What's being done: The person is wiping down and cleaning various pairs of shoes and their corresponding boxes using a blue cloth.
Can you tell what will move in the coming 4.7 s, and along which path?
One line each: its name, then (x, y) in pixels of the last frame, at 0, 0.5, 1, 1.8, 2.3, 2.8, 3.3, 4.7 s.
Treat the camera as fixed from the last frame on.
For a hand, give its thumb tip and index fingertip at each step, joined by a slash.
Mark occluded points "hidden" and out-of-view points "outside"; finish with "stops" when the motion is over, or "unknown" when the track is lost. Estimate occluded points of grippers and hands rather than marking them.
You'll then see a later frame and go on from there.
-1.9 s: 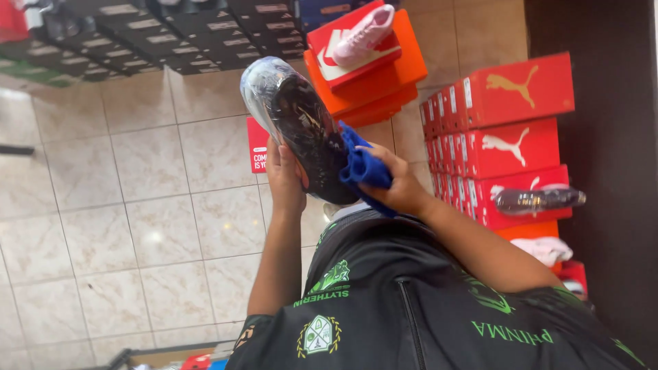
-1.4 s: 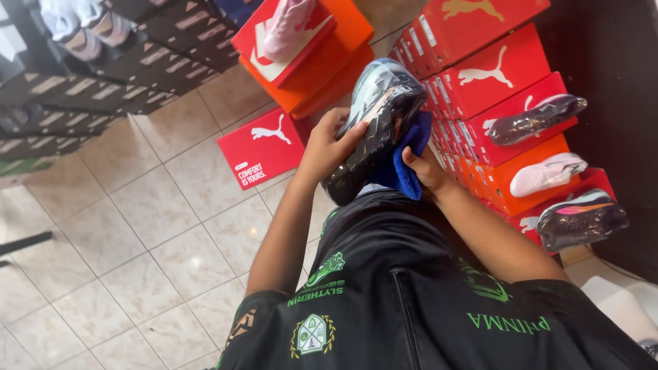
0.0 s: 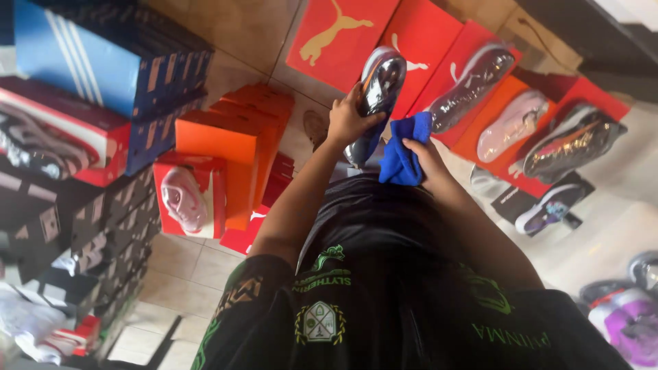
black plastic-wrapped sneaker: (375, 101) (381, 88) (377, 81) (385, 87) (384, 100) (391, 121) (391, 121) hidden
blue cloth: (405, 149) (388, 162) (377, 166) (377, 167) (381, 171) (391, 172) (350, 204) (372, 172)
small pink Nike sneaker: (184, 199) (184, 199) (184, 199) (184, 199) (184, 199) (184, 199) (184, 199) (356, 185)
left hand: (385, 116)/(359, 82) (385, 95)/(368, 64) (380, 82)/(362, 50) (377, 97)/(371, 66) (376, 106)/(368, 84) (362, 156)/(360, 144) (314, 214)/(308, 204) (364, 212)/(333, 203)
right hand: (390, 138)/(400, 128) (386, 157)/(385, 151) (375, 164)/(375, 154) (375, 165)/(376, 154) (381, 167)/(382, 159) (386, 170)/(393, 157) (341, 207)/(348, 190) (363, 179)/(363, 164)

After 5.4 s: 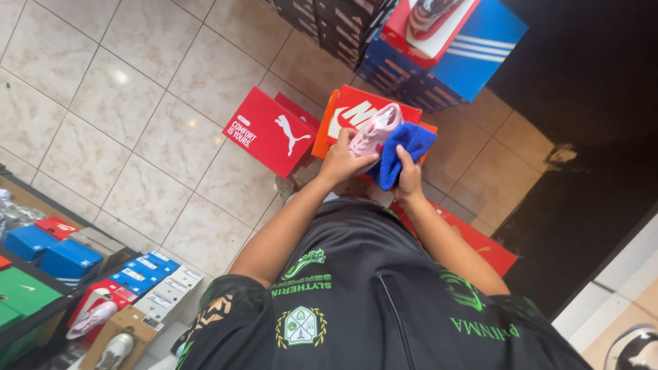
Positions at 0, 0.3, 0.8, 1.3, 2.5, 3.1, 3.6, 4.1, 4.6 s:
blue cloth: (403, 151) (396, 160) (389, 173) (389, 129) (369, 101) (333, 135) (270, 163) (247, 147) (245, 193)
small pink Nike sneaker: (374, 132) (373, 134) (373, 150) (337, 145) (283, 146) (255, 132) (198, 141) (228, 170) (245, 113)
left hand: (378, 158)/(357, 135) (376, 160)/(361, 133) (369, 175)/(363, 145) (333, 137)/(332, 103) (297, 135)/(297, 90) (245, 126)/(257, 74) (257, 159)/(196, 93) (224, 139)/(232, 93) (231, 113)/(246, 75)
right hand: (395, 145)/(399, 142) (389, 153)/(393, 151) (386, 166)/(377, 158) (371, 144)/(387, 125) (350, 125)/(357, 94) (308, 162)/(328, 121) (258, 201)/(265, 140) (238, 195)/(233, 134) (234, 247)/(218, 216)

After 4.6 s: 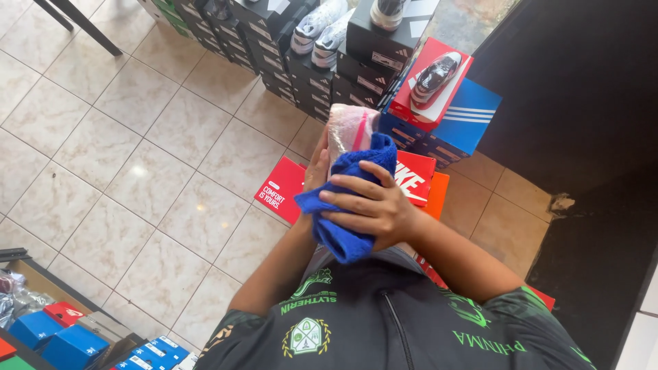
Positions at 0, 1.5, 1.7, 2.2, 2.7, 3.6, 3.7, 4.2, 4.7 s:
blue cloth: (350, 197) (401, 158) (422, 147) (385, 149) (415, 162) (392, 171) (400, 163) (389, 163) (367, 169)
small pink Nike sneaker: (352, 139) (361, 168) (371, 177) (355, 168) (373, 167) (348, 160) (351, 164) (347, 165) (332, 148)
left hand: (322, 149)/(334, 124) (367, 190)/(353, 137) (374, 203)/(368, 147) (369, 184)/(354, 133) (371, 186)/(351, 132) (330, 172)/(329, 140) (335, 173)/(338, 143) (328, 169)/(337, 141) (318, 164)/(321, 138)
right hand: (338, 244)/(322, 219) (381, 176)/(402, 137) (410, 156)/(413, 136) (370, 180)/(387, 133) (411, 154)/(395, 148) (367, 196)/(372, 172) (381, 193)/(383, 161) (368, 202)/(378, 145) (338, 213)/(381, 149)

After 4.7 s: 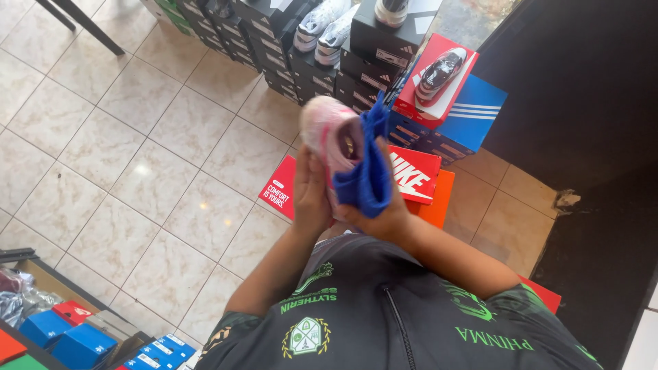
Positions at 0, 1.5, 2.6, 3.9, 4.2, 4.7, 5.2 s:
blue cloth: (367, 166) (400, 137) (376, 158) (376, 186) (397, 212) (389, 209) (354, 201)
small pink Nike sneaker: (331, 146) (365, 166) (352, 159) (356, 143) (388, 159) (364, 173) (329, 176)
left hand: (317, 162)/(321, 135) (365, 178)/(350, 142) (341, 162)/(357, 148) (355, 158)/(331, 127) (399, 205)/(367, 152) (374, 195)/(351, 178) (339, 195)/(319, 180)
right hand: (339, 211)/(381, 145) (385, 151)/(391, 109) (360, 181)/(369, 135) (365, 194)/(375, 162) (390, 171)/(375, 169) (386, 195)/(383, 199) (353, 191)/(350, 197)

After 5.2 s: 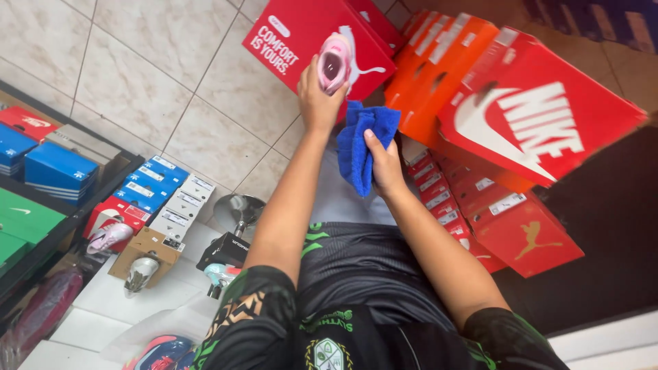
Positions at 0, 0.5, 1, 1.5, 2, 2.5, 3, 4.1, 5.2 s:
blue cloth: (365, 144) (366, 152) (476, 89) (445, 49) (453, 50) (463, 59) (507, 88) (499, 99) (366, 122)
small pink Nike sneaker: (335, 62) (315, 46) (274, 60) stops
red Nike shoebox: (537, 111) (537, 111) (537, 111) (537, 111) (537, 111) (537, 111) (537, 111) (537, 111) (433, 94)
left hand: (346, 85)/(316, 56) (329, 63)/(297, 37) (389, 69)/(393, 35) (382, 62)/(390, 33) (385, 63)/(388, 32) (378, 63)/(383, 36) (370, 58)/(370, 37) (370, 61)/(371, 38) (366, 120)/(361, 89)
right hand: (368, 132)/(362, 127) (370, 150)/(367, 140) (413, 122)/(453, 77) (389, 70)/(407, 20) (399, 65)/(424, 17) (468, 17)/(463, 22) (504, 63)/(505, 51) (452, 123)/(507, 80) (441, 83)/(488, 49)

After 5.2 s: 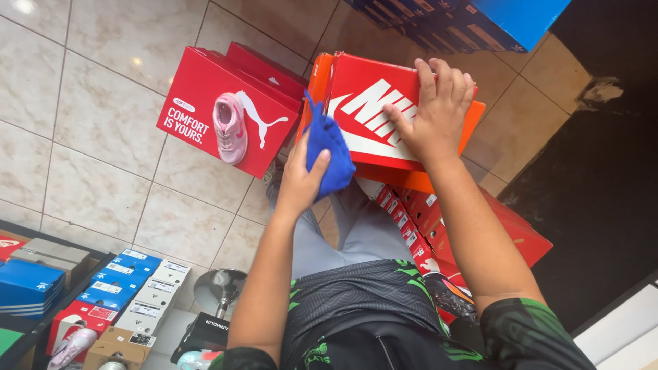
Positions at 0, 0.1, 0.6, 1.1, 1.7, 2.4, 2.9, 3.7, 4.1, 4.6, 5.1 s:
blue cloth: (328, 152) (319, 163) (365, 169) (365, 165) (343, 161) (315, 147) (379, 192) (433, 108) (432, 130) (421, 156) (425, 154)
red Nike shoebox: (389, 111) (386, 107) (369, 98) (370, 94) (391, 91) (381, 95) (372, 97) (374, 116) (380, 115) (371, 118) (362, 131)
left hand: (325, 151)/(317, 124) (313, 159)/(307, 142) (364, 172)/(337, 148) (364, 167)/(337, 145) (333, 162)/(309, 157) (295, 152)/(304, 136) (359, 219)/(371, 157) (460, 125)/(466, 82) (460, 159)/(468, 120) (440, 192)/(452, 154) (449, 179)/(462, 148)
right hand: (386, 103)/(419, 64) (392, 96)/(426, 62) (392, 96)/(419, 69) (394, 96)/(423, 66) (408, 102)/(432, 69) (401, 108)/(436, 77) (485, 150)/(472, 99) (459, 179)/(454, 114) (465, 175)/(455, 117) (464, 177)/(451, 131) (461, 181)/(439, 141)

